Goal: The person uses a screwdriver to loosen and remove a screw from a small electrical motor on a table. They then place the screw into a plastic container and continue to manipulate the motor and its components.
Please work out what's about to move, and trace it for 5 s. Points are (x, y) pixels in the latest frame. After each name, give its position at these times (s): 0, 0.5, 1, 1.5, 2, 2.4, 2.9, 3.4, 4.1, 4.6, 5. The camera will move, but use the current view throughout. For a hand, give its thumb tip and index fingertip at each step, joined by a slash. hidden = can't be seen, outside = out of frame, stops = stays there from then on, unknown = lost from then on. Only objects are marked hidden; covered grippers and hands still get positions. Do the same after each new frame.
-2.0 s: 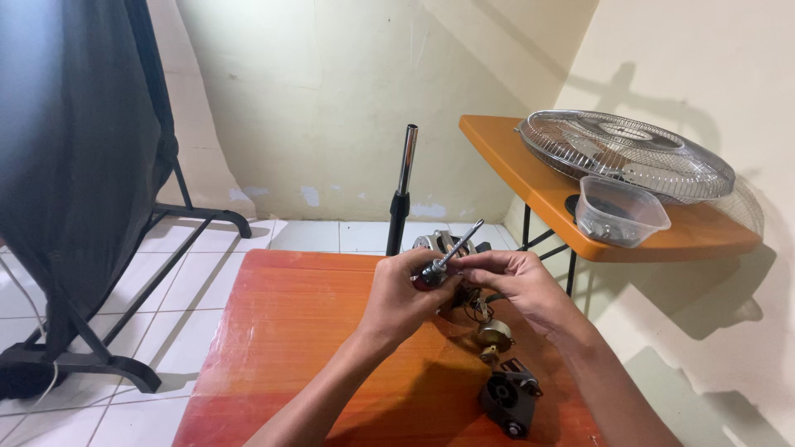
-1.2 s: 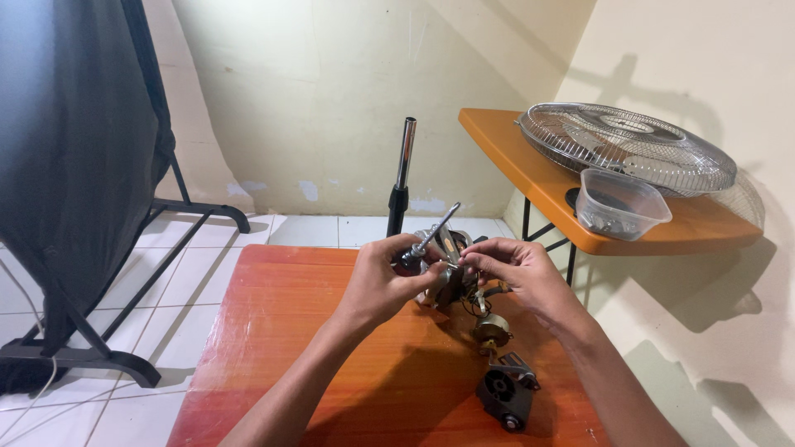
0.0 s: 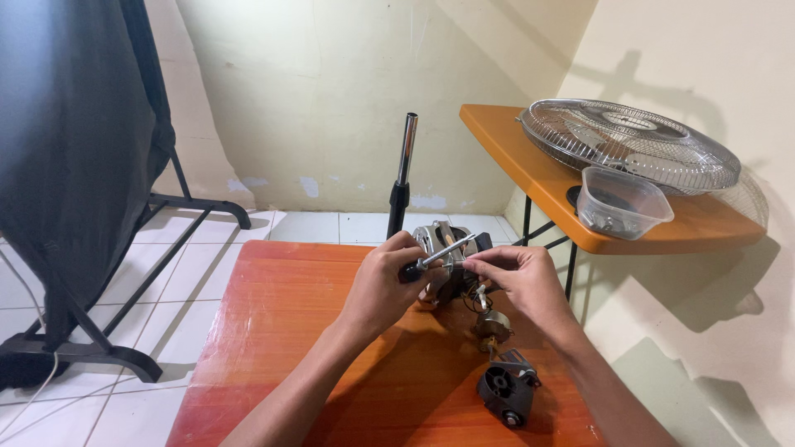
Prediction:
red and black screwdriver: (421, 266) (428, 268) (426, 266) (423, 262) (428, 265) (428, 267) (431, 270) (432, 268) (429, 262) (432, 276) (432, 277)
left hand: (439, 272)/(429, 266) (443, 274)/(439, 261) (444, 271)/(438, 259) (443, 268)/(434, 253) (446, 269)/(438, 256) (444, 270)/(438, 260) (446, 273)/(442, 261) (446, 272)/(442, 260) (445, 267)/(436, 256) (437, 285)/(446, 263) (437, 289)/(443, 265)

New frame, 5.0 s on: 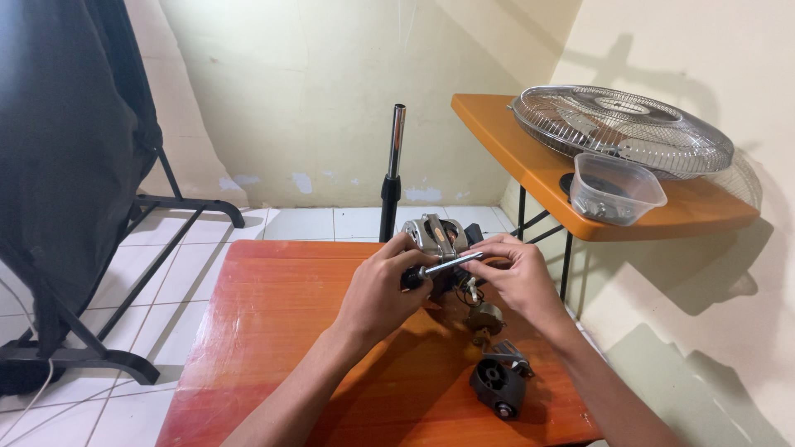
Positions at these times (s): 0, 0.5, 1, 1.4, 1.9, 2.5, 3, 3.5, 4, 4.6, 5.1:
red and black screwdriver: (422, 272) (418, 269) (410, 252) (378, 272) (372, 269) (371, 268) (371, 272) (372, 277) (372, 266) (370, 252) (369, 254)
left hand: (428, 284)/(433, 259) (425, 279)/(432, 260) (420, 260)/(415, 241) (383, 277)/(391, 266) (376, 277)/(394, 264) (373, 281)/(405, 256) (371, 289)/(405, 261) (373, 290)/(402, 267) (376, 279)/(367, 262) (361, 238)/(351, 218) (339, 235)/(338, 244)
right hand: (467, 266)/(463, 255) (442, 276)/(464, 259) (442, 273)/(460, 262) (441, 272)/(462, 261) (443, 269)/(462, 261) (443, 270)/(463, 262) (442, 271)/(462, 263) (443, 271)/(463, 263) (443, 270)/(463, 262) (444, 272)/(465, 262) (464, 263)/(464, 259)

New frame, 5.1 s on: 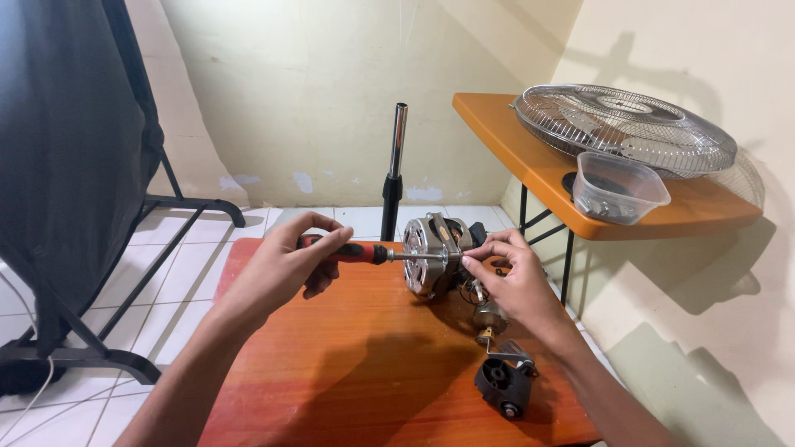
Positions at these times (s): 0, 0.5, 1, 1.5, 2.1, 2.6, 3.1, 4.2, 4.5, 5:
red and black screwdriver: (371, 253) (374, 264) (375, 261) (377, 264) (380, 263) (382, 270) (381, 268) (384, 271) (380, 268) (378, 269)
left hand: (342, 234)/(341, 243) (358, 250)/(354, 261) (362, 247)/(359, 250) (365, 254)/(357, 244) (377, 269)/(372, 251) (390, 287)/(390, 262) (389, 280)/(395, 259) (378, 279)/(375, 277) (374, 276)/(374, 270) (369, 249)/(365, 254)
right hand: (466, 262)/(467, 259) (469, 259)/(470, 256) (469, 262)/(469, 256) (469, 261)/(470, 255) (471, 259)/(472, 256) (472, 256)/(470, 255) (471, 256)/(469, 254) (472, 259)/(458, 213) (469, 259)/(462, 215) (470, 281)/(462, 227)

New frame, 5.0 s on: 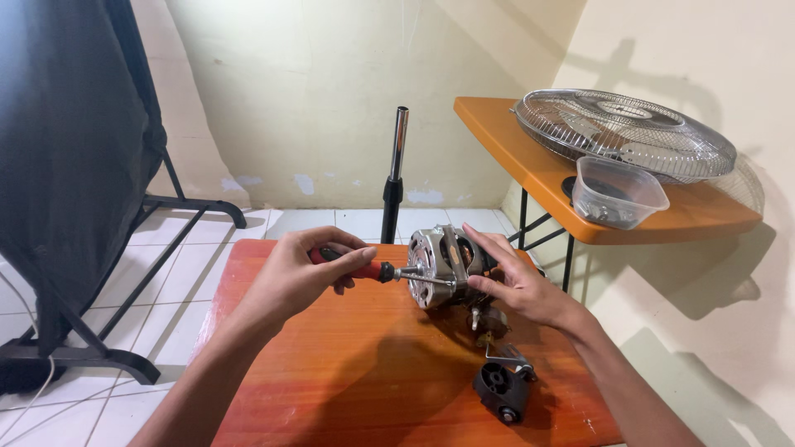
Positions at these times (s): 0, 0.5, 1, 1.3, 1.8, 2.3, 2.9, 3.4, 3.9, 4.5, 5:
red and black screwdriver: (379, 271) (380, 279) (381, 266) (381, 266) (386, 272) (386, 272) (380, 254) (380, 262) (385, 268) (387, 279) (392, 275)
left hand: (370, 251)/(366, 255) (378, 269)/(369, 286) (375, 262)/(371, 270) (377, 274)/(377, 264) (383, 266)/(378, 267) (391, 276)/(380, 272) (372, 245)/(372, 235) (377, 276)/(375, 259) (382, 275)/(377, 256) (384, 284)/(382, 280) (396, 276)/(390, 283)
right hand: (471, 283)/(464, 229) (474, 282)/(463, 229) (470, 262)/(457, 225) stops

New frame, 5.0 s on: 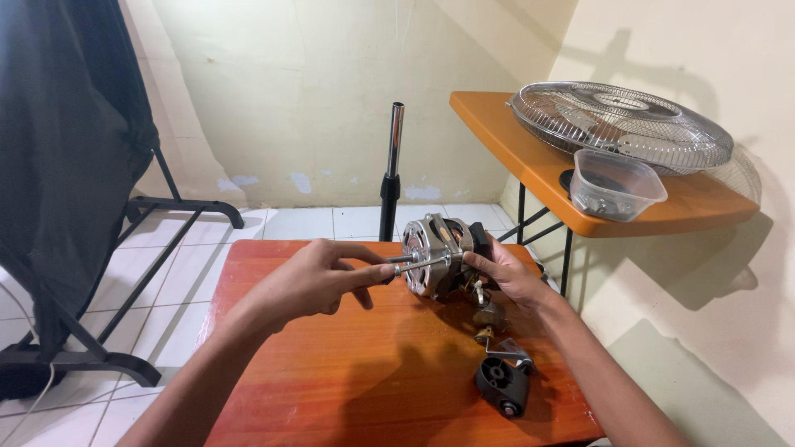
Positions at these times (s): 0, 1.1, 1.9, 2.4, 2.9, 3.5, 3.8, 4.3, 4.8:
left hand: (390, 272)/(385, 279) (396, 280)/(397, 262) (387, 288)/(407, 265) (376, 284)/(397, 260) (392, 276)/(405, 256) (394, 281)/(400, 271) (411, 284)/(429, 258) (383, 289)/(415, 263) (393, 290)/(411, 263)

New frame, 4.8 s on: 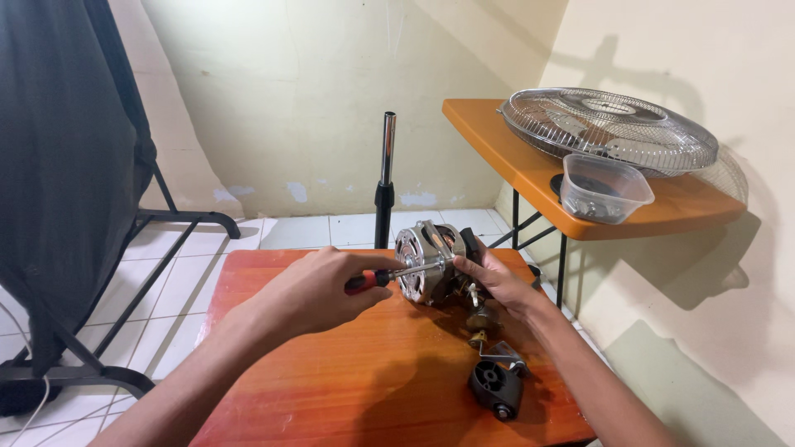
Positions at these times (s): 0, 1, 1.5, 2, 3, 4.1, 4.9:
red and black screwdriver: (381, 277) (396, 273) (388, 282) (386, 285) (393, 281) (394, 291) (391, 290)
left hand: (388, 291)/(405, 265) (379, 292)/(409, 263) (387, 303)/(400, 275) (385, 300)/(414, 274) (393, 296)/(418, 269) (382, 312)/(425, 277) (394, 301)/(418, 279)
right hand: (457, 259)/(454, 237) (462, 256)/(459, 239) (469, 252)/(457, 238) (465, 264)/(459, 234) (467, 262)/(456, 248) (470, 262)/(463, 236) (467, 278)/(462, 241)

